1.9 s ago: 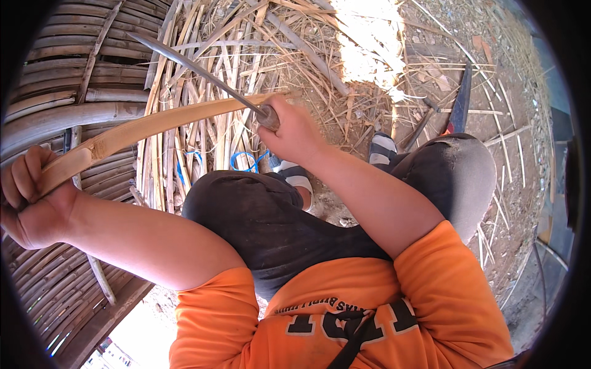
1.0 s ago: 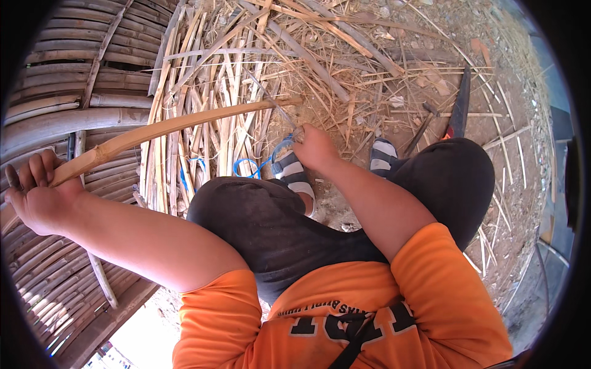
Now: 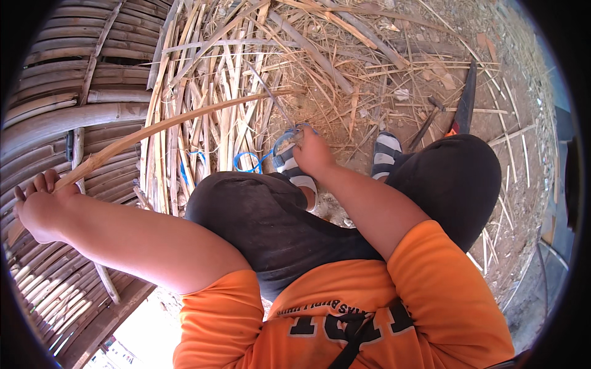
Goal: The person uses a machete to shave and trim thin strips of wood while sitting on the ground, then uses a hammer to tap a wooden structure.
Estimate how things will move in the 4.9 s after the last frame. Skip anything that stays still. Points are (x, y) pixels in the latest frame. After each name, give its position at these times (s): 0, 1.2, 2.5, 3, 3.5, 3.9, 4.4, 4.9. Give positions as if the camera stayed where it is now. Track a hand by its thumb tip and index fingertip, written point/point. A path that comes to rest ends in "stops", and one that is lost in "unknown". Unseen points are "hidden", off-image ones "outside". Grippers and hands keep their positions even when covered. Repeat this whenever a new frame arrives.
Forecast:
right hand: (294, 143)/(301, 131) (211, 40)/outside (114, 18)/outside unknown

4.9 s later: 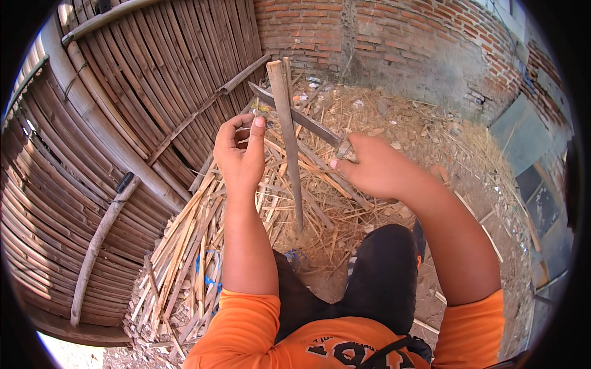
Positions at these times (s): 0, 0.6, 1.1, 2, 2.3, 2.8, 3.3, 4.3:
long bamboo strip: (290, 143) (276, 157) (292, 167) (284, 172) (282, 174) (284, 175) (287, 189) (294, 188)
machete with wooden handle: (307, 123) (297, 152) (310, 153) (302, 157) (295, 166) (299, 167) (307, 172) (307, 176)
left hand: (260, 119)/(249, 117) (321, 41)/(296, 42) (344, 61)/(311, 56) (318, 74)/(295, 64) (316, 78)/(299, 70) (316, 82)/(302, 74) (315, 88)/(310, 77) (313, 84)/(314, 73)
right hand: (338, 163)/(355, 156) (343, 188)/(355, 173) (358, 194)/(357, 178) (346, 201)/(343, 182) (344, 205)/(340, 186) (351, 203)/(347, 190) (347, 206)/(346, 183) (357, 209)/(353, 194)

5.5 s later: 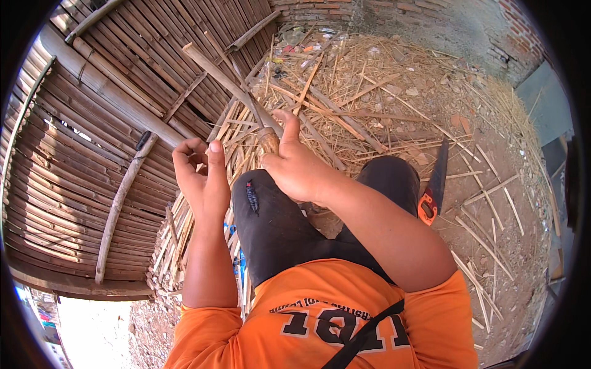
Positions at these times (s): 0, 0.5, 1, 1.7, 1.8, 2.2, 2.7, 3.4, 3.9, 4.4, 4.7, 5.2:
long bamboo strip: (245, 97) (256, 110) (249, 109) (252, 84) (255, 83) (288, 66) (312, 68) (300, 76) (300, 74) (295, 76) (293, 77) (301, 75)
machete with wooden handle: (252, 103) (231, 107) (214, 103) (260, 94) (263, 92) (288, 79) (303, 75) (293, 81) (294, 83) (290, 84) (286, 85) (295, 89)
hammer with wooden handle: hidden hidden (411, 188) (411, 188) (411, 188) (424, 174) (408, 5) (354, 52) (348, 48) (363, 23) (344, 61) (337, 75)
left hand: (223, 136)/(210, 135) (247, 182)/(237, 156) (202, 153)/(201, 149) (234, 135)/(222, 135) (238, 133)/(224, 135) (261, 113)/(242, 117) (278, 107)/(255, 117) (269, 112)/(246, 123) (273, 117)/(250, 130) (272, 119)/(249, 132) (272, 119)/(250, 133) (281, 121)/(258, 133)
right hand: (274, 151)/(290, 115) (232, 161)/(265, 129) (339, 133)/(339, 124) (403, 208)/(412, 213) (404, 207)/(413, 213) (425, 183)/(426, 190) (420, 44)/(422, 56) (372, 67)/(383, 78) (369, 67)/(379, 79) (379, 48)/(387, 64) (364, 76)/(376, 88) (358, 88)/(370, 95)

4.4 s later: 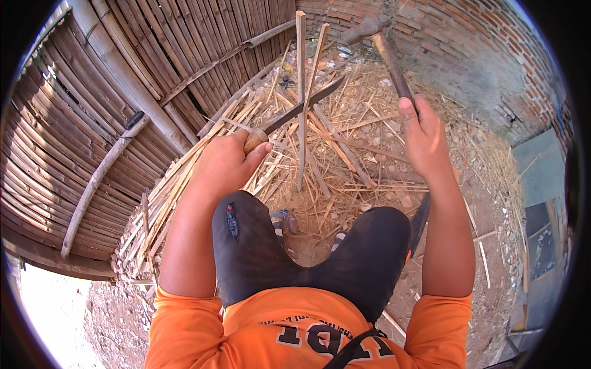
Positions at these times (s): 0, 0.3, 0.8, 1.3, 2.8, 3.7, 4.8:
long bamboo strip: (304, 103) (301, 104) (310, 103) (311, 103) (304, 105) (295, 106) (294, 113)
machete with wooden handle: (295, 111) (291, 111) (300, 117) (303, 120) (298, 126) (292, 130) (293, 135)
hammer with wooden handle: (392, 66) (357, 98) (345, 110) (348, 115) (341, 119) (390, 84) (367, 96)
left hand: (268, 146)/(240, 152) (268, 146)/(241, 153) (277, 150)/(249, 155) (278, 152)/(253, 158) (277, 158)/(254, 163) (274, 164)/(251, 169) (275, 170)/(254, 177)
right hand: (402, 100)/(402, 115) (375, 122)/(382, 134) (364, 132)/(374, 139) (367, 133)/(376, 142) (359, 135)/(370, 145) (375, 120)/(379, 130) (361, 131)/(365, 142)

